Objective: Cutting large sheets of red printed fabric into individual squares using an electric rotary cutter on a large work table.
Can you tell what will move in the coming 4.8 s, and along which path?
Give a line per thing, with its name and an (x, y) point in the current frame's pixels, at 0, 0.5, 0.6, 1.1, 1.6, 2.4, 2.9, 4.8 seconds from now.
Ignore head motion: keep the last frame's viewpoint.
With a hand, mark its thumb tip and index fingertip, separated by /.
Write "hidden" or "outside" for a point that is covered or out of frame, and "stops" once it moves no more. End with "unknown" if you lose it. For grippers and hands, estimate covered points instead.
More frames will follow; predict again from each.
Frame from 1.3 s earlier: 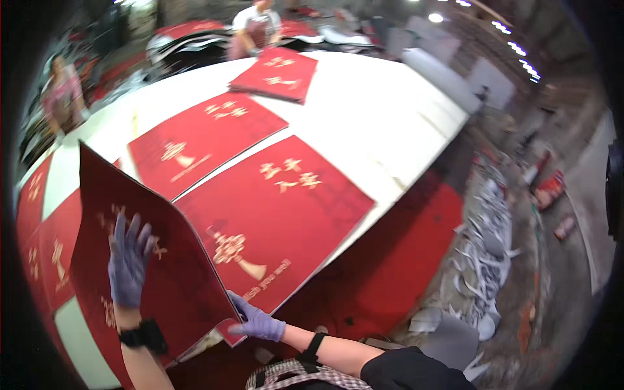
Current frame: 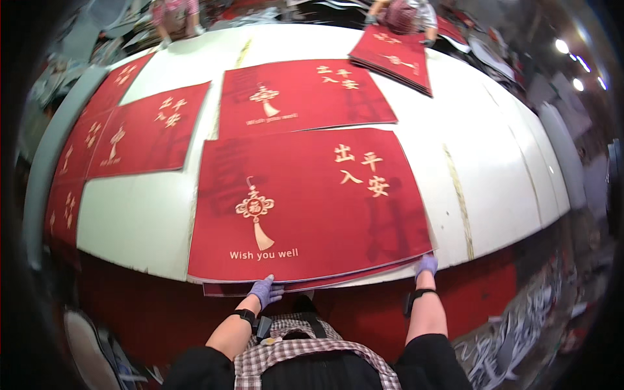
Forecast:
red printed mat: (307, 205) (272, 205) stops
red printed mat: (64, 210) (64, 210) (64, 210) (64, 210) (64, 210) (43, 242) (81, 222) (116, 151)
left hand: (258, 278)/(262, 281) (193, 297)/(200, 298) (183, 295)/(191, 294) (115, 301)/(123, 299) (78, 290)/(89, 293) (62, 270)/(65, 264) (88, 304)/(93, 290) (75, 179)/(77, 177)
right hand: (407, 246)/(408, 243) (366, 235)/(373, 230) (349, 230)/(354, 223) (258, 234)/(258, 230) (134, 260)/(132, 242) (93, 241)/(95, 253) (102, 194)/(103, 191) (150, 126)/(163, 124)

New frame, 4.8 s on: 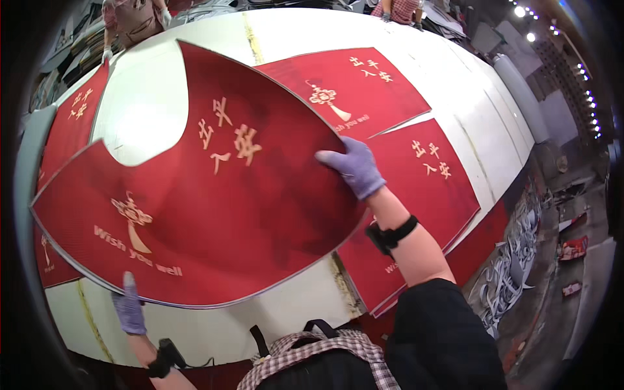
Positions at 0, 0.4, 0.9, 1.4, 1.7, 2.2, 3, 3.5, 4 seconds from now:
red printed mat: (200, 200) (381, 209) (398, 213) (371, 208) (404, 202) (455, 151) (354, 92) (351, 92) (346, 89)
left hand: (126, 273)/(120, 265) (299, 275)/(272, 253) (419, 299)/(409, 298) (297, 310)/(289, 308) (346, 278)/(334, 282) (443, 238)/(419, 231) (328, 170)/(324, 173) (313, 128)/(299, 134) (301, 104)/(282, 111)
right hand: (320, 153)/(321, 145) (489, 134)/(486, 138) (485, 178)/(490, 175) (461, 215)/(453, 217) (474, 215)/(466, 214) (534, 160)/(526, 146) (423, 136)/(417, 142) (395, 118)/(393, 121) (388, 105)/(388, 110)

